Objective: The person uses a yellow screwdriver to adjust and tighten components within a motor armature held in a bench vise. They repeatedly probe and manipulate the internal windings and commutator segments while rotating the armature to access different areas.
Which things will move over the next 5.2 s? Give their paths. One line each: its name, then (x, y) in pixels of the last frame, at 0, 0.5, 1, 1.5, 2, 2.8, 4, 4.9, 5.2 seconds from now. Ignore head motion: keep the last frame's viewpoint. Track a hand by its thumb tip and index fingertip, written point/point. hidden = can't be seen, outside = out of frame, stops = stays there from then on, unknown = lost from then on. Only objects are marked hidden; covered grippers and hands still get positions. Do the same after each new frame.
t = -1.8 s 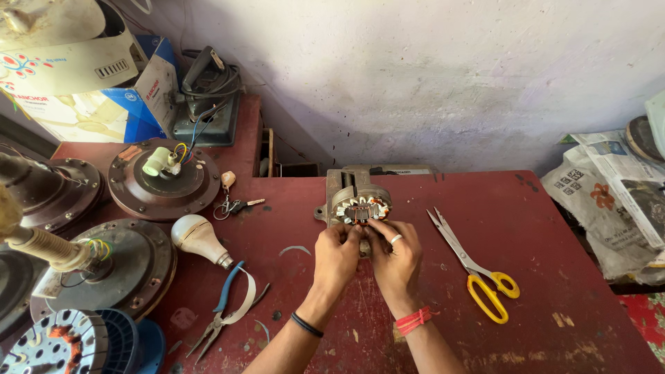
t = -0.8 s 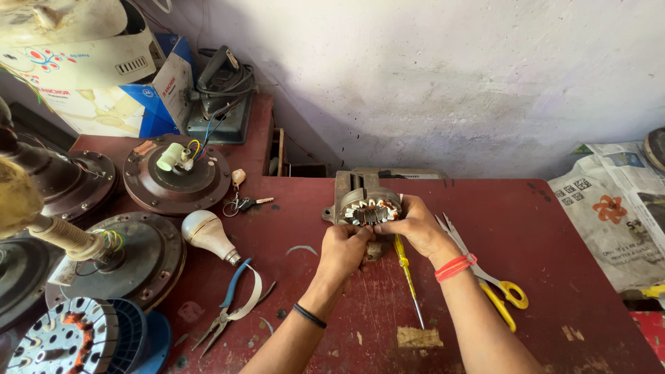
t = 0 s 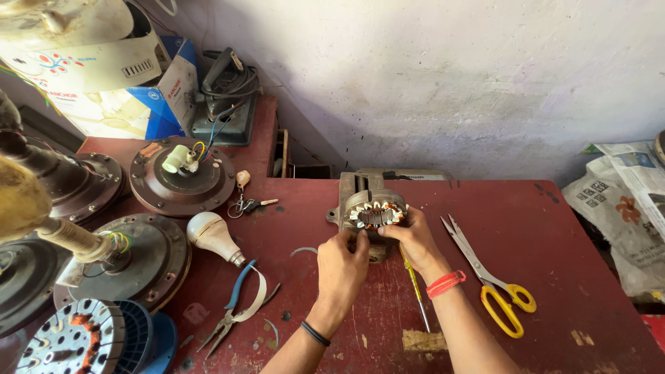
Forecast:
left hand: (363, 232)/(361, 244) (369, 231)/(367, 251) (372, 237)/(369, 254) (349, 232)/(328, 214) (370, 239)/(363, 204) (374, 241)/(368, 214) (376, 240)/(379, 217) stops
right hand: (382, 231)/(380, 215) (379, 233)/(377, 212) (382, 239)/(380, 211) (379, 233)/(378, 207) (382, 233)/(382, 217) (385, 237)/(380, 213) (415, 240)/(430, 230) (364, 264)/(372, 266) (368, 282)/(382, 285)

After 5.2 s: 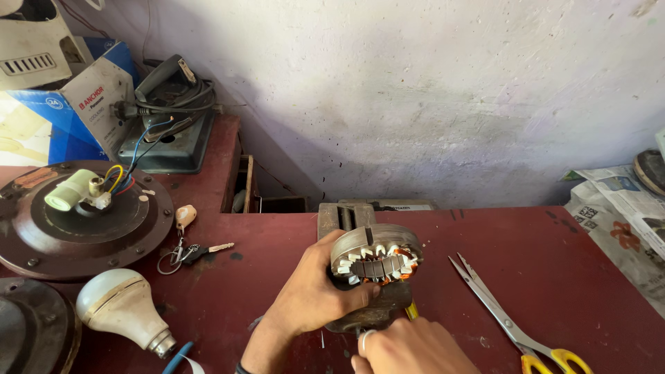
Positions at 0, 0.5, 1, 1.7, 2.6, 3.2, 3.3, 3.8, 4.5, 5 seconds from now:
left hand: (376, 295)/(377, 254) (382, 293)/(380, 251) (377, 293)/(379, 256) (369, 288)/(376, 250) (376, 292)/(380, 249) (368, 291)/(377, 253) (370, 293)/(377, 255) (373, 291)/(372, 247) (371, 293)/(362, 261) (364, 293)/(358, 258)
right hand: (363, 361)/(384, 364) outside outside outside (387, 281)/(387, 256) (390, 284)/(383, 255) (388, 288)/(376, 257) (390, 281)/(386, 253) (403, 294)/(428, 284) (382, 293)/(380, 234)

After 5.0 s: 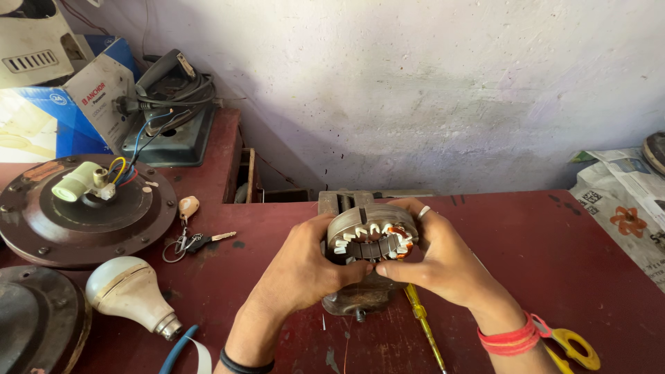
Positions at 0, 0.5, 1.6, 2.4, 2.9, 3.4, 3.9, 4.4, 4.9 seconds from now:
left hand: (364, 270)/(359, 237) (368, 272)/(355, 238) (371, 271)/(366, 237) (373, 272)/(364, 236) (373, 270)/(363, 235) (360, 269)/(367, 221) (334, 262)/(361, 219) (355, 268)/(363, 228) (361, 273)/(360, 230)
right hand: (383, 271)/(380, 214) (385, 263)/(382, 215) (397, 269)/(399, 211) outside unknown

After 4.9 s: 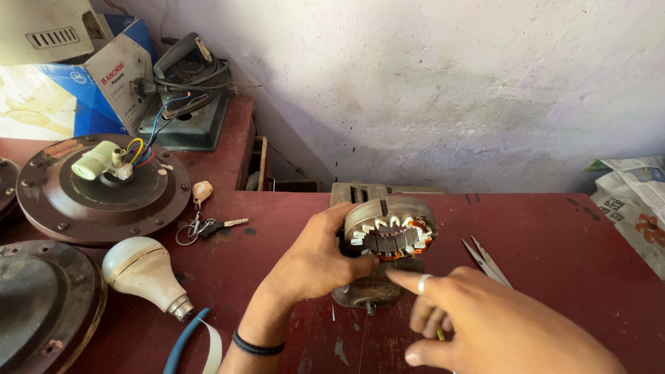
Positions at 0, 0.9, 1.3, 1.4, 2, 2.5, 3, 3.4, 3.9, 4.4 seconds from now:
yellow screwdriver: (441, 331) (544, 246) (509, 242) (499, 242) (499, 227) (489, 222) (474, 276) (486, 306) (419, 355) (488, 283)
right hand: (418, 354)/(410, 310) (594, 213)/(585, 212) (532, 213)/(538, 220) (522, 210)/(531, 218) (512, 195)/(518, 189) (497, 185)/(500, 194) (479, 265)/(477, 255) (478, 312)/(484, 297) outside (491, 277)/(480, 256)

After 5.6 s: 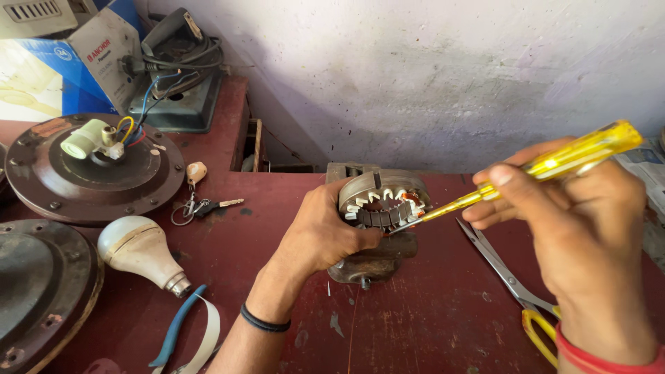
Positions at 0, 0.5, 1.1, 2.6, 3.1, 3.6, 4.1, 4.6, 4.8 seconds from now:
yellow screwdriver: (504, 185) (537, 169) (492, 118) (454, 124) (452, 117) (417, 113) (382, 136) (426, 119) (420, 122)
right hand: (508, 174)/(506, 168) (568, 147)/(555, 155) (498, 105)/(495, 109) (457, 114)/(445, 112) (435, 134)/(434, 121) (397, 165)/(394, 155) (380, 165)/(375, 163) (404, 165)/(402, 158) (401, 164)/(398, 159)

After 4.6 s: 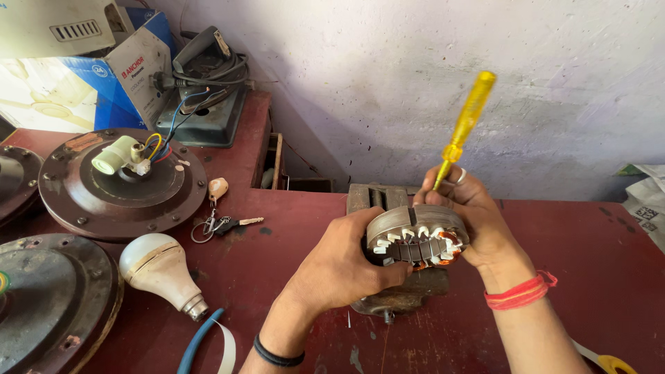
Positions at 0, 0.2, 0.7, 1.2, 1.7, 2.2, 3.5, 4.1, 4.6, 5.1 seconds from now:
yellow screwdriver: (454, 149) (447, 150) (471, 153) (474, 157) (473, 157) (472, 159) (453, 161) (467, 150) (433, 173) (427, 180)
right hand: (430, 195)/(427, 187) (426, 193)/(423, 187) (437, 189)/(438, 185) (443, 186)/(440, 180) (445, 188)/(440, 184) (445, 190)/(440, 187) (430, 191)/(427, 189) (440, 181)/(435, 177) (421, 194)/(413, 197) (415, 195)/(409, 205)

